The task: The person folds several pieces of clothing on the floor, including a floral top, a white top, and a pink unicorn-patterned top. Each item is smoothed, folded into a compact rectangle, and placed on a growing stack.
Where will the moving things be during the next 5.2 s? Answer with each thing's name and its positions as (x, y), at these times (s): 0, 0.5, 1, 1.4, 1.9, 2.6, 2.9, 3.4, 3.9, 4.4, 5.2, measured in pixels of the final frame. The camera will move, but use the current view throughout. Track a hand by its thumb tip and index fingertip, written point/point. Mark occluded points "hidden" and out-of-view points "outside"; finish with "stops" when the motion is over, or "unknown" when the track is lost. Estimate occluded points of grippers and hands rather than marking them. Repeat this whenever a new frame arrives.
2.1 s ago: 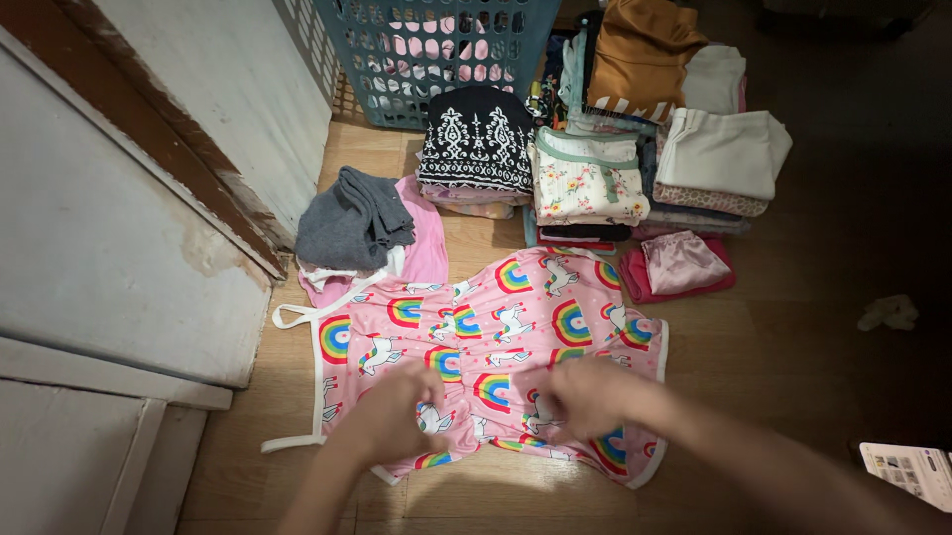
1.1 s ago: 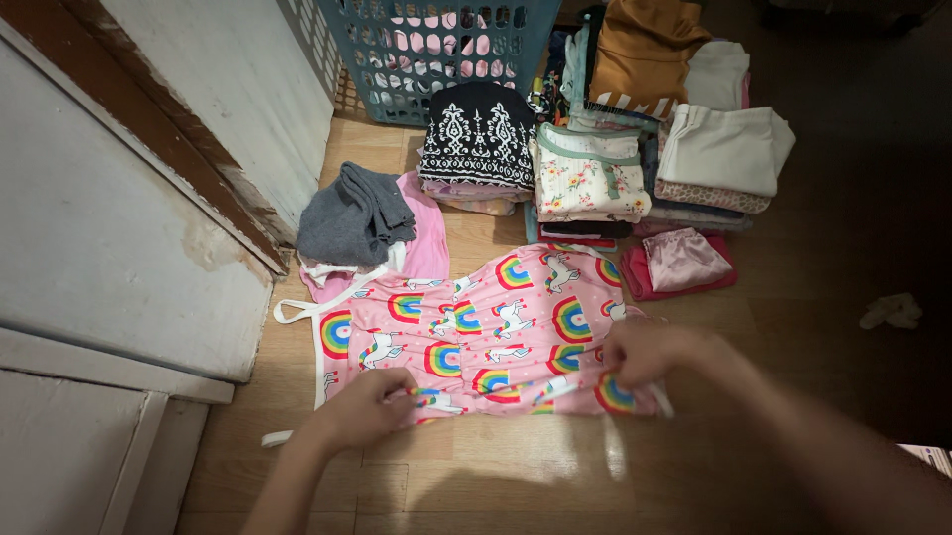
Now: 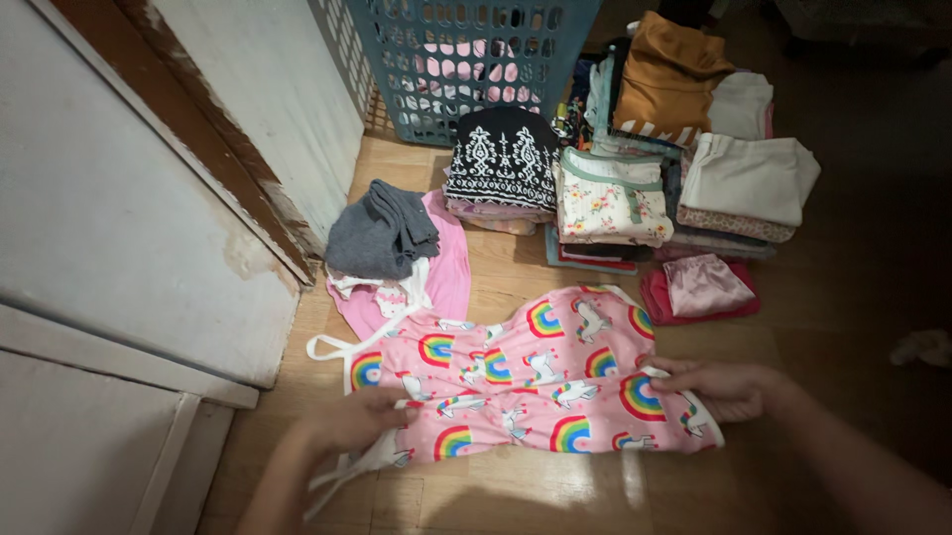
left hand: (416, 413)/(418, 410) (411, 397)/(412, 396) (417, 375)/(405, 373) (422, 381)/(409, 382) (419, 376)/(419, 358) (461, 383)/(439, 347) (509, 395)/(491, 349) (495, 392)/(466, 338) (475, 393)/(437, 335) (519, 401)/(491, 339) (463, 393)/(435, 331)
right hand: (649, 380)/(638, 364) (645, 346)/(638, 350) (641, 342)/(643, 335) (642, 351)/(648, 345) (645, 354)/(653, 348) (603, 359)/(617, 328) (542, 413)/(537, 362) (594, 388)/(600, 341) (605, 389)/(627, 339) (539, 401)/(529, 355) (588, 381)/(583, 338)

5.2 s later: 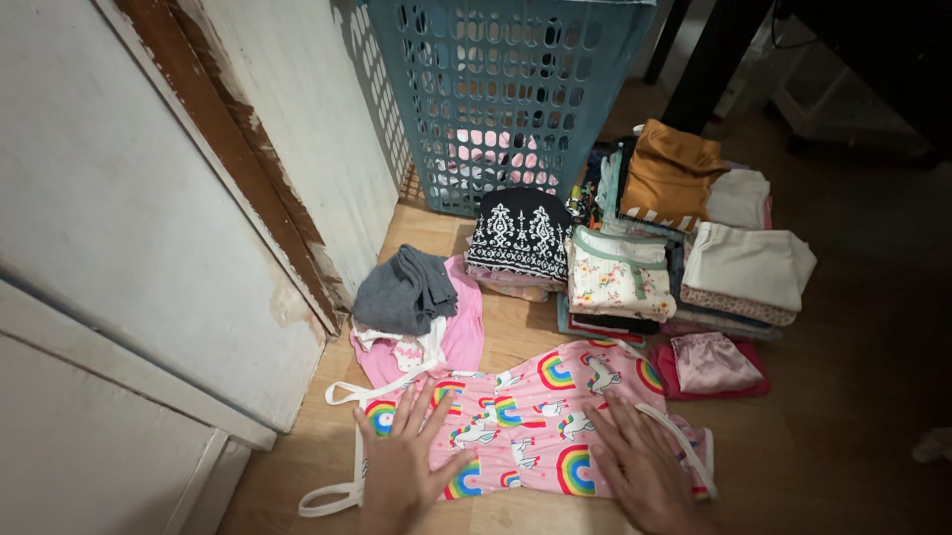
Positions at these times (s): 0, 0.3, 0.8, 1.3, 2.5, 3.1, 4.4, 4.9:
pink unicorn and rainbow top: (528, 431) (528, 434) (529, 436) (526, 437) (527, 457) (525, 449) (528, 456) (513, 421)
left hand: (474, 452)/(451, 388) (459, 440)/(436, 390) (459, 446)/(434, 382) (453, 396)/(461, 365) (431, 426)/(414, 409) (403, 352)/(389, 330) (431, 409)/(423, 408) (411, 384)/(400, 388)
right hand: (599, 450)/(594, 405) (604, 449)/(602, 408) (645, 447)/(634, 407) (594, 382)/(567, 345) (639, 421)/(647, 411) (615, 429)/(615, 399) (659, 384)/(668, 388) (650, 361)/(658, 367)

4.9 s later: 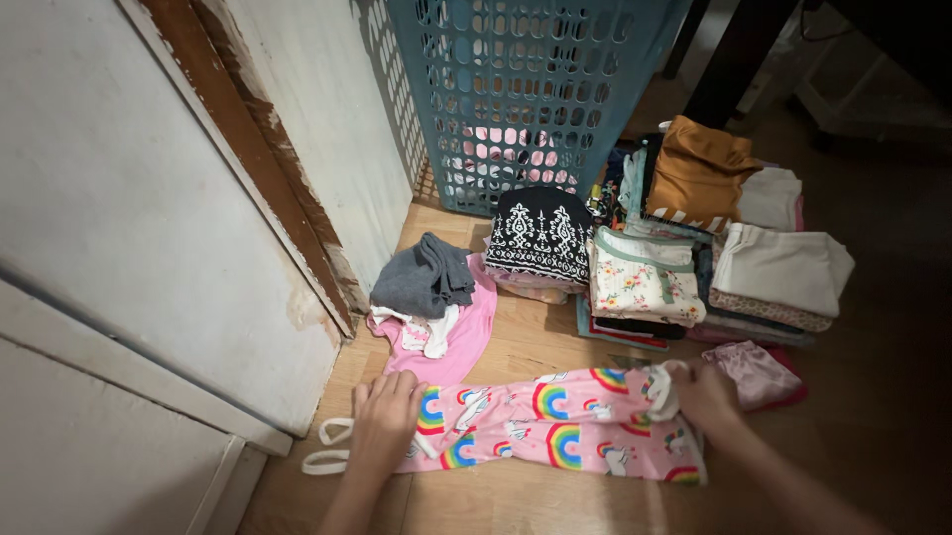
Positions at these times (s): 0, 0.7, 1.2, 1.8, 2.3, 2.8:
left hand: (425, 387)/(414, 390) (465, 388)/(454, 367) (484, 417)/(452, 375) (460, 414)/(443, 379) stops
right hand: (670, 365)/(677, 371) (599, 393)/(605, 356) (615, 412)/(620, 366) (629, 374)/(637, 383) (654, 376)/(663, 373) (675, 364)/(683, 364)

